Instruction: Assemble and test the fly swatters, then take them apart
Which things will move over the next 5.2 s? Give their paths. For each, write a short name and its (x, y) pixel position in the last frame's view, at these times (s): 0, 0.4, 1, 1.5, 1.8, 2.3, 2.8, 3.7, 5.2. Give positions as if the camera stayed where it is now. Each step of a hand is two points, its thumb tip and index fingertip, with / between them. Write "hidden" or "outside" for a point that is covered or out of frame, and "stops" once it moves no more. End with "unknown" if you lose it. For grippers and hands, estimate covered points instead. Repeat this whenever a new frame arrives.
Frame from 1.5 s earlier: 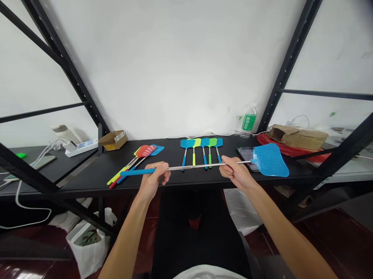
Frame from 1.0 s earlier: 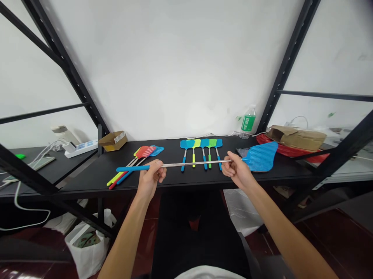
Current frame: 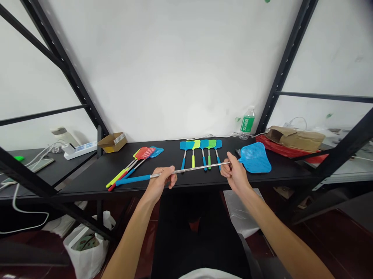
blue telescopic fly swatter: (196, 168) (196, 168) (196, 167) (197, 166) (197, 166) (196, 166) (197, 166) (209, 162) (206, 163)
left hand: (175, 166)/(173, 183) (176, 167)/(177, 181) (174, 168)/(176, 178) (170, 165)/(171, 177) (170, 165)/(172, 177) (169, 165)/(172, 177) (168, 164)/(171, 176) (157, 163)/(157, 167) (159, 168)/(157, 164)
right hand: (228, 151)/(231, 167) (230, 151)/(233, 168) (231, 149)/(232, 167) (226, 151)/(229, 165) (227, 151)/(231, 168) (228, 150)/(231, 167) (228, 151)/(230, 166) (237, 150)/(237, 161) (234, 152)/(231, 162)

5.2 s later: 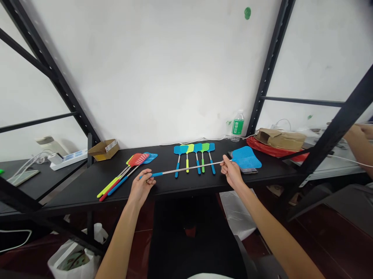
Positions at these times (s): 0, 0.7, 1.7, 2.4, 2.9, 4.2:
left hand: (153, 174)/(151, 171) (154, 175)/(151, 171) (147, 169)/(148, 183) (154, 174)/(151, 172) (149, 171)/(150, 176) (154, 172)/(152, 172)

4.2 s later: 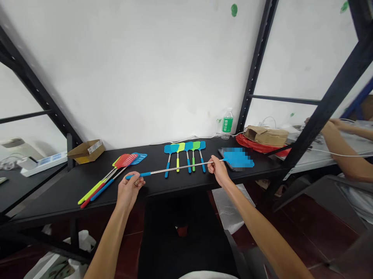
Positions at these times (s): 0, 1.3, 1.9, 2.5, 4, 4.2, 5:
blue telescopic fly swatter: (190, 166) (182, 166) (183, 174) (182, 174) (161, 158) (163, 158) (160, 160)
left hand: (140, 174)/(137, 175) (120, 175)/(121, 176) (133, 190)/(134, 187) (153, 184)/(150, 190) (156, 167)/(156, 165) (161, 168)/(160, 165) (110, 187)/(106, 184)
right hand: (211, 155)/(210, 166) (243, 154)/(242, 155) (238, 158)/(232, 146) (214, 161)/(210, 149) (204, 162)/(201, 164) stops

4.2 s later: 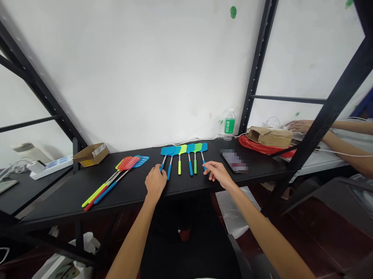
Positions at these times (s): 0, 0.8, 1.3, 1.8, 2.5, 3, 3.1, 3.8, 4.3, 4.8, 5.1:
red telescopic fly swatter: (114, 179) (114, 179) (118, 178) (117, 174) (155, 165) (192, 172) (193, 173) (195, 176) (192, 175) (190, 171) (187, 170)
left hand: (163, 170)/(162, 167) (113, 190)/(110, 186) (110, 191)/(109, 185) (109, 189)/(110, 184) (148, 178)/(151, 173) (176, 189)/(180, 183) (179, 190)/(181, 183) (178, 190)/(181, 196) (175, 188)/(176, 191) (163, 185)/(165, 182) (156, 183)/(157, 181)
right hand: (205, 165)/(203, 167) (205, 166)/(202, 168) (204, 167)/(202, 168) (204, 167)/(202, 169) (202, 164)/(198, 163) (195, 169)/(191, 176) (195, 168)/(197, 181) (193, 170)/(201, 180) (194, 167)/(202, 178) (202, 159)/(211, 172) (208, 155)/(218, 168)

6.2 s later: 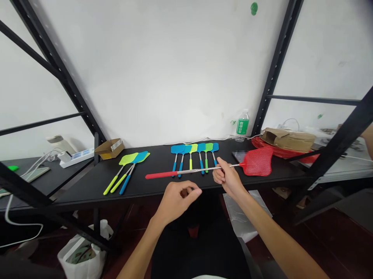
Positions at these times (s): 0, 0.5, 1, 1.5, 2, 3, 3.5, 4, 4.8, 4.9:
red telescopic fly swatter: (208, 169) (204, 172) (201, 171) (197, 168) (194, 167) (197, 168) stops
left hand: (199, 190)/(199, 194) (181, 172)/(182, 186) (178, 172)/(178, 186) (169, 170)/(168, 184) (158, 168)/(155, 183) (161, 172)/(161, 180) (160, 171)/(157, 186) stops

